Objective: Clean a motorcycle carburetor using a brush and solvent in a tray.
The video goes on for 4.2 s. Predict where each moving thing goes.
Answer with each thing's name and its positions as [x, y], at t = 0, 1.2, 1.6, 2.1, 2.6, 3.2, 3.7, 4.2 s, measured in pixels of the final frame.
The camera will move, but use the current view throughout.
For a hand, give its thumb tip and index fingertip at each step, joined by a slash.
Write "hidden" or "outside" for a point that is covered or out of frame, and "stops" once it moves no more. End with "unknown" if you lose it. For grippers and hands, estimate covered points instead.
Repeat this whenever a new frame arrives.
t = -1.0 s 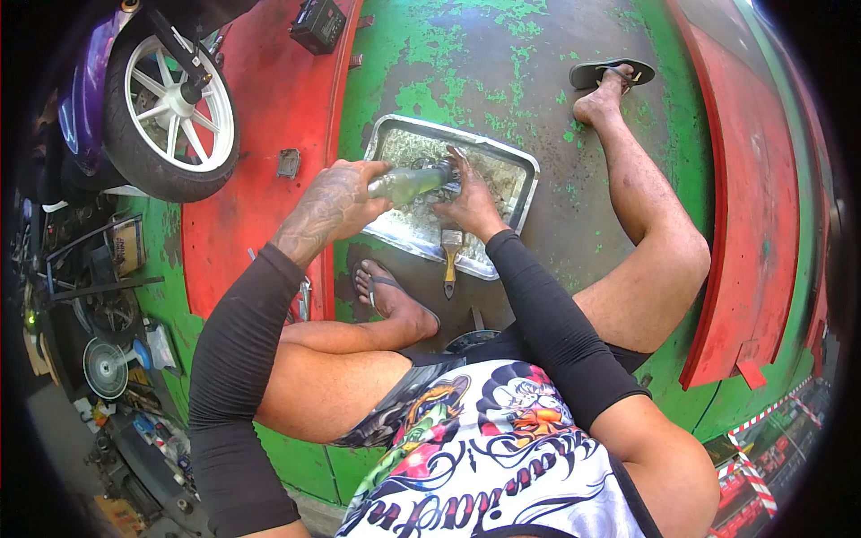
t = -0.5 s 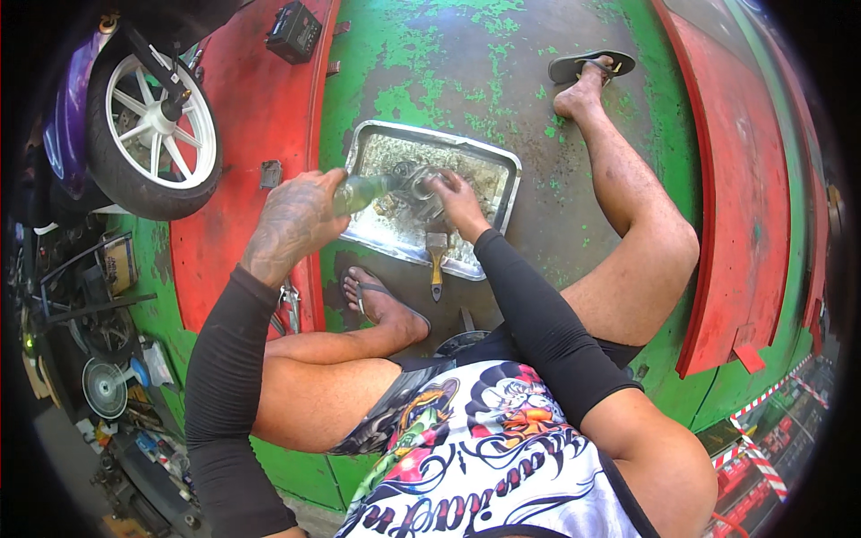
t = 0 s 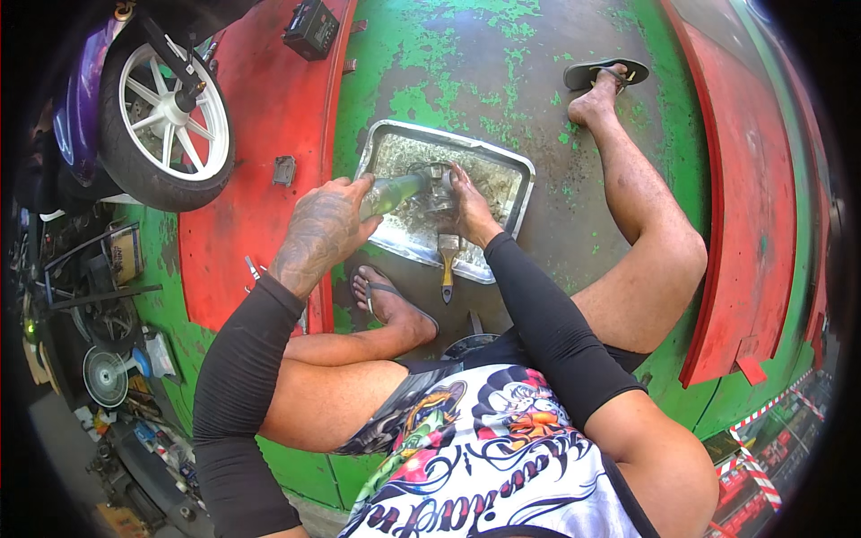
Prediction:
clear plastic bottle of greenish solvent: [390, 194] [394, 191] [402, 200] [407, 205] [401, 189] [390, 181] [382, 185] [383, 187]
left hand: [376, 223]/[369, 181] [374, 216]/[371, 176] [383, 228]/[384, 184] [386, 230]/[388, 189] [384, 215]/[384, 175] [372, 208]/[368, 166] [369, 208]/[362, 175] [371, 206]/[362, 172]
right hand: [452, 177]/[447, 162] [449, 164]/[452, 162] [456, 175]/[440, 167] [477, 156]/[447, 161] [473, 160]/[446, 163] [465, 171]/[445, 174] [463, 171]/[453, 175] [473, 156]/[447, 173]

